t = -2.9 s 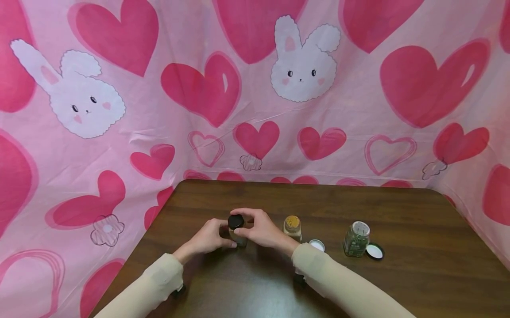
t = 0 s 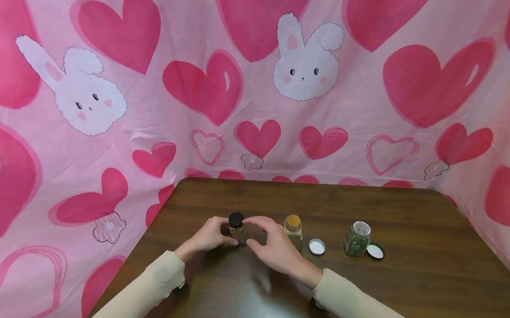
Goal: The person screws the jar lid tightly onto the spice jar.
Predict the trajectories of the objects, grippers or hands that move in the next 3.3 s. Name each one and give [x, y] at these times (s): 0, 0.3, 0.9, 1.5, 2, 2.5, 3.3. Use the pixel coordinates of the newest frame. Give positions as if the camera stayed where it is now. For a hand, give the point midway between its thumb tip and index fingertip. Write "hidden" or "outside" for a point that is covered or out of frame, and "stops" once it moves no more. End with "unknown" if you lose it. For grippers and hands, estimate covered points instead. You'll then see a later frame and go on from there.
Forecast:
left hand: [239, 239] [239, 239] [232, 225] [233, 219] [260, 236] [274, 241] [279, 250]
right hand: [245, 233] [267, 244] [301, 256] [312, 258] [319, 255] [322, 254] [327, 255]

